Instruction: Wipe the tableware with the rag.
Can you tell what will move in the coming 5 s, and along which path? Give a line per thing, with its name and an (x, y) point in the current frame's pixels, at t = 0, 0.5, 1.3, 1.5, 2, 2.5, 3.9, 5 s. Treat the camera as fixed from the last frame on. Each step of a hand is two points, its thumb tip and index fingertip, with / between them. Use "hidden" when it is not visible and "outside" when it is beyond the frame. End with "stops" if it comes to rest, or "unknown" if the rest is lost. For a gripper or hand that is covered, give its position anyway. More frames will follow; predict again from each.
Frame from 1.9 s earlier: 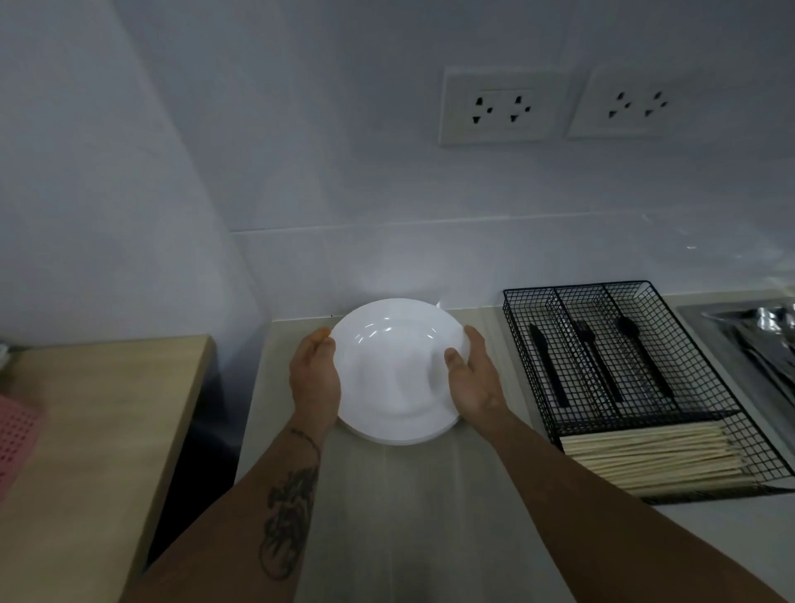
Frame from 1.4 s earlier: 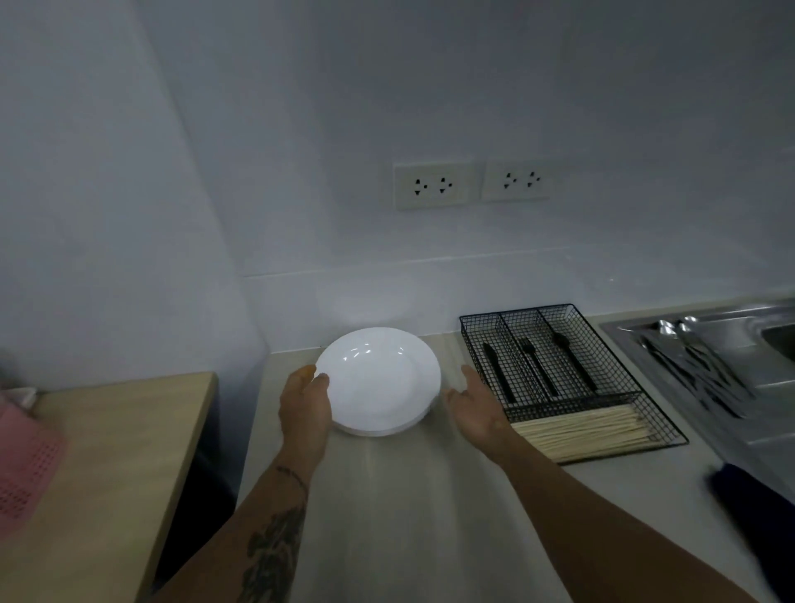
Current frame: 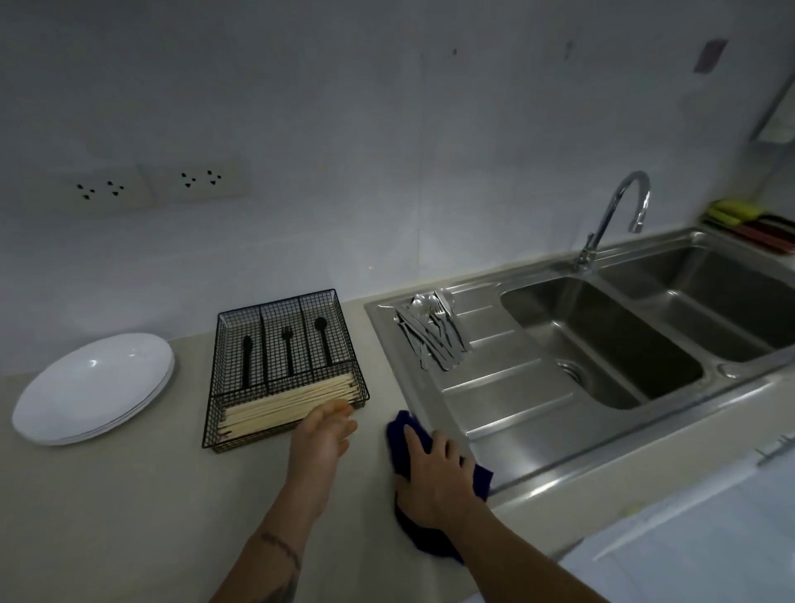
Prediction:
dark blue rag: (429, 487) (505, 414) (540, 385) (539, 383) (542, 376) (545, 379) (500, 331) (523, 355)
metal spoon: hidden hidden (461, 297) (461, 297) (465, 296) (490, 310) (467, 333) (482, 335)
left hand: (348, 416)/(351, 403) (409, 358)/(414, 346) (470, 332)/(467, 317) (471, 328)/(469, 318) (463, 316)/(456, 308) (471, 324)/(462, 314) (452, 341)/(449, 303) (457, 331)/(463, 318)
right hand: (397, 476)/(410, 425) (496, 394)/(489, 361) (531, 372)/(515, 339) (530, 371)/(517, 338) (533, 367)/(514, 337) (544, 370)/(522, 340) (499, 353)/(480, 316) (522, 348)/(504, 310)

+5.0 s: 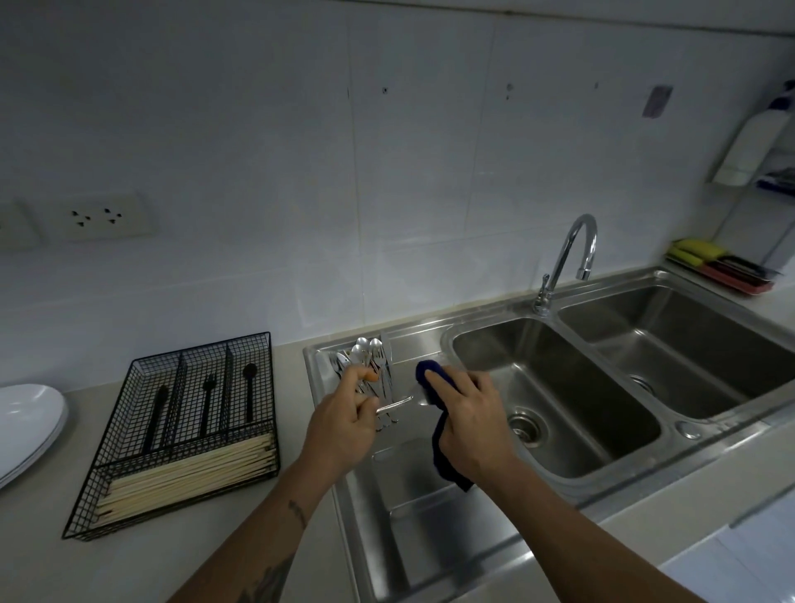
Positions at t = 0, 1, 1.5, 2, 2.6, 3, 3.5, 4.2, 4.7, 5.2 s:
dark blue rag: (443, 426) (467, 431) (436, 426) (435, 411) (451, 398) (435, 405) (439, 402) (381, 431) (394, 419) (409, 419)
metal spoon: (397, 403) (397, 393) (403, 387) (403, 390) (400, 366) (392, 382) (381, 385) (265, 389) (246, 382) (252, 379)
left hand: (375, 394)/(380, 380) (392, 369)/(405, 368) (390, 394)/(390, 371) (393, 400)/(400, 382) (380, 367)/(385, 358) (372, 382)/(368, 378) (351, 383)/(353, 377) (254, 368)/(251, 348) (264, 384)/(229, 353) (257, 364)/(253, 381)
right hand: (448, 415)/(429, 370) (481, 416)/(471, 370) (443, 427)/(427, 377) (442, 418)/(422, 371) (457, 401)/(445, 357) (446, 430)/(426, 374) (443, 426)/(422, 376) (383, 408)/(365, 376) (402, 396)/(384, 365) (419, 396)/(405, 365)

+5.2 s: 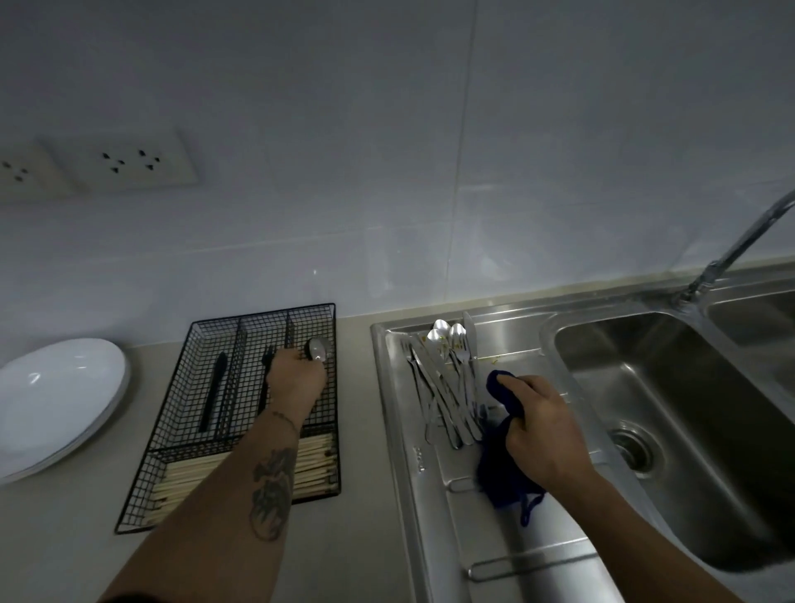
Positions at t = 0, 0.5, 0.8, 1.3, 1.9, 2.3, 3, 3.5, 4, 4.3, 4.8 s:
dark blue rag: (502, 450) (507, 447) (512, 448) (520, 454) (519, 453) (502, 406) (540, 469) (523, 523) (570, 536) (558, 512) (583, 474)
metal spoon: (314, 359) (315, 336) (314, 350) stops
metal spoon: hidden hidden (440, 353) (452, 342) (455, 331) (456, 353) (464, 397) (486, 422) (482, 427) (514, 460) (515, 460)
left hand: (320, 348)/(314, 367) (339, 365)/(332, 342) (418, 334)/(425, 325) (434, 332)/(443, 326) (420, 297)/(430, 292) (416, 339)/(426, 332) (410, 391)/(420, 379) (467, 422)/(476, 421) (470, 463)/(492, 464) (498, 470)/(508, 483) (480, 462)/(488, 481)
right hand: (518, 422)/(502, 378) (523, 421)/(507, 374) (527, 418)/(513, 372) (542, 433)/(523, 389) (541, 426)/(522, 384) (516, 403)/(499, 352) (539, 465)/(521, 387) (542, 491)/(523, 433) (596, 504)/(568, 440) (570, 506)/(536, 433) (599, 464)/(580, 400)

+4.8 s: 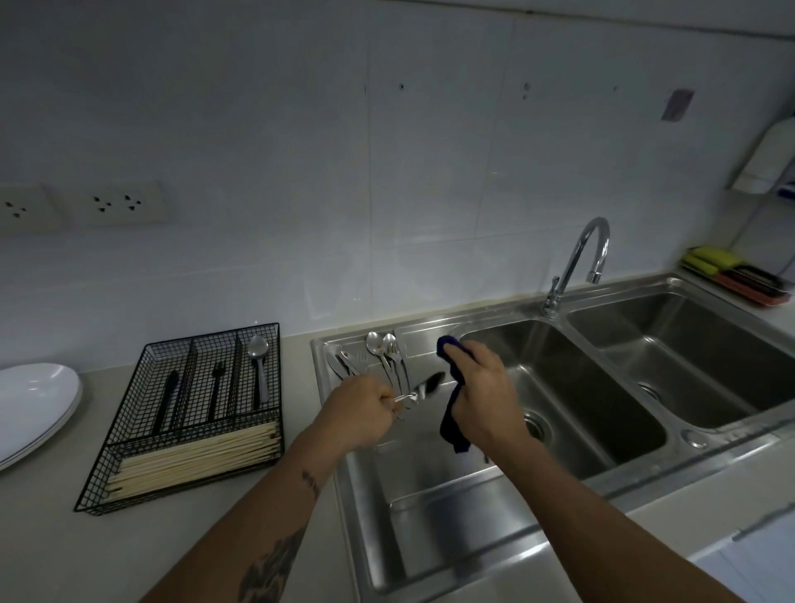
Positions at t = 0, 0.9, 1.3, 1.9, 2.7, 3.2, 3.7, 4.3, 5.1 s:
dark blue rag: (453, 398) (444, 435) (424, 432) (449, 413) (401, 433) (368, 409) (370, 420) (387, 413) (434, 408)
metal spoon: (410, 395) (404, 398) (406, 394) (383, 415) (371, 387) (331, 373) (245, 371) (253, 356) (254, 371)
left hand: (386, 400)/(393, 415) (394, 396)/(395, 410) (394, 389)/(403, 410) (403, 403)/(398, 403) (352, 392)/(355, 376) (332, 373)/(335, 370) (237, 335)/(246, 345) (279, 366)/(260, 344) (369, 335)/(369, 333)
right hand: (463, 390)/(448, 348) (458, 413)/(435, 370) (440, 421)/(417, 375) (470, 398)/(453, 352) (409, 430)/(395, 376) (378, 428)/(353, 375) (383, 400)/(359, 370) (402, 388)/(384, 362) (448, 386)/(428, 362)

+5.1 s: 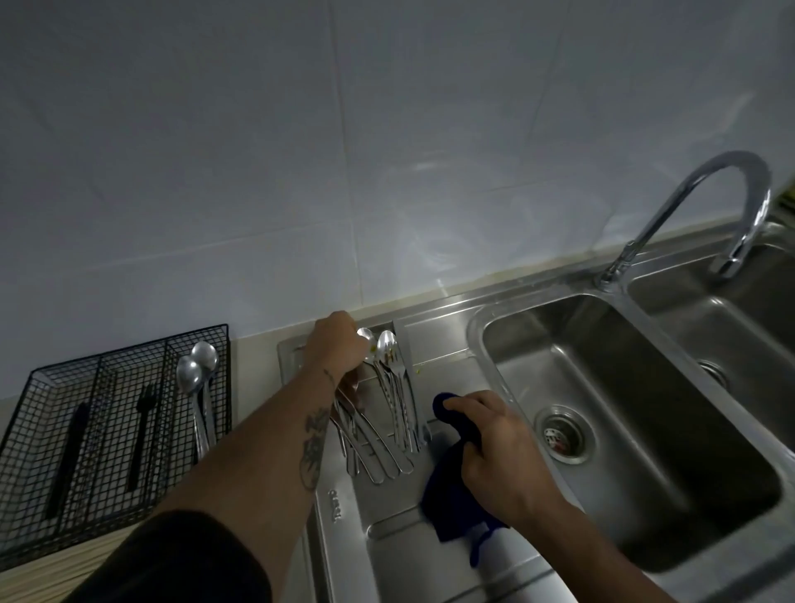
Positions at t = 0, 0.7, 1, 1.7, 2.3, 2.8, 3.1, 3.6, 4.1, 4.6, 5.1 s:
dark blue rag: (455, 482) (455, 481) (434, 454) (428, 581) (452, 551) outside outside outside outside (498, 571) (443, 593)
metal spoon: (373, 358) (364, 353) (395, 392) (354, 474) (355, 521) (373, 543) (376, 566) (387, 518) (401, 558) (413, 549) (396, 562)
left hand: (356, 338)/(357, 333) (332, 323)/(335, 326) (347, 360)/(346, 365) (274, 428)/(279, 438) (283, 493)/(284, 496) (314, 504)/(309, 480) (388, 560)/(395, 547) (377, 549)/(381, 542) (386, 567)/(394, 595) (391, 558)/(411, 558) (389, 553)/(400, 548)
right hand: (475, 445)/(444, 401) (476, 445)/(446, 400) (454, 445)/(426, 384) (436, 550)/(415, 497) (445, 598)/(423, 510) outside/(427, 556) outside outside/(477, 554) outside/(442, 542) (513, 561)/(489, 472) outside/(435, 517)

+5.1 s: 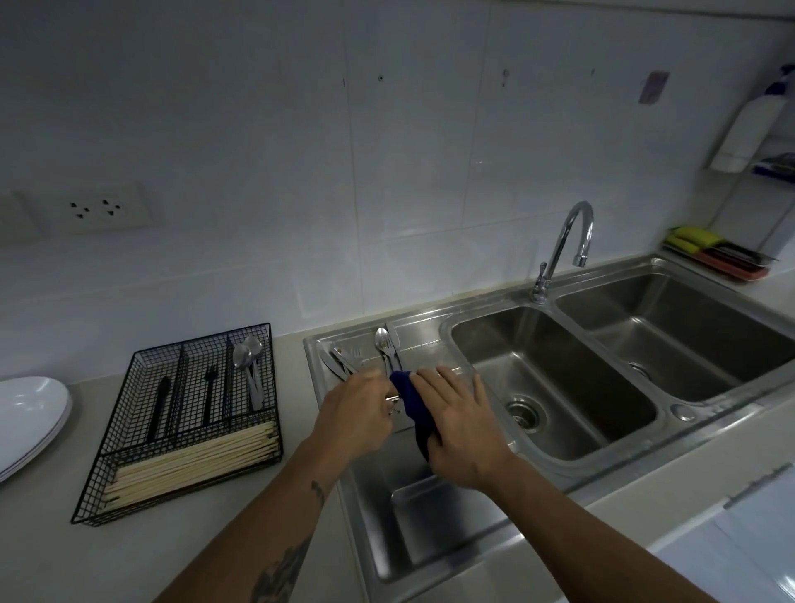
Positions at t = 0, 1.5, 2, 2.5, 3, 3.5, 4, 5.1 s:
dark blue rag: (419, 413) (437, 412) (454, 397) (420, 400) (356, 392) (342, 402) (358, 400) (459, 394)
metal spoon: (393, 399) (405, 388) (398, 403) (376, 379) (312, 375) (231, 376) (257, 347) (271, 356)
left hand: (388, 396)/(394, 399) (411, 390)/(407, 405) (414, 381)/(417, 387) (372, 376)/(372, 375) (306, 376)/(308, 373) (213, 336)/(231, 351) (262, 355)/(258, 346) (393, 371)/(391, 369)
right hand: (429, 432)/(412, 372) (456, 403)/(438, 356) (473, 395)/(455, 347) (424, 418)/(419, 374) (372, 424)/(355, 371) (357, 387)/(336, 357) (376, 382)/(355, 356) (469, 368)/(444, 355)

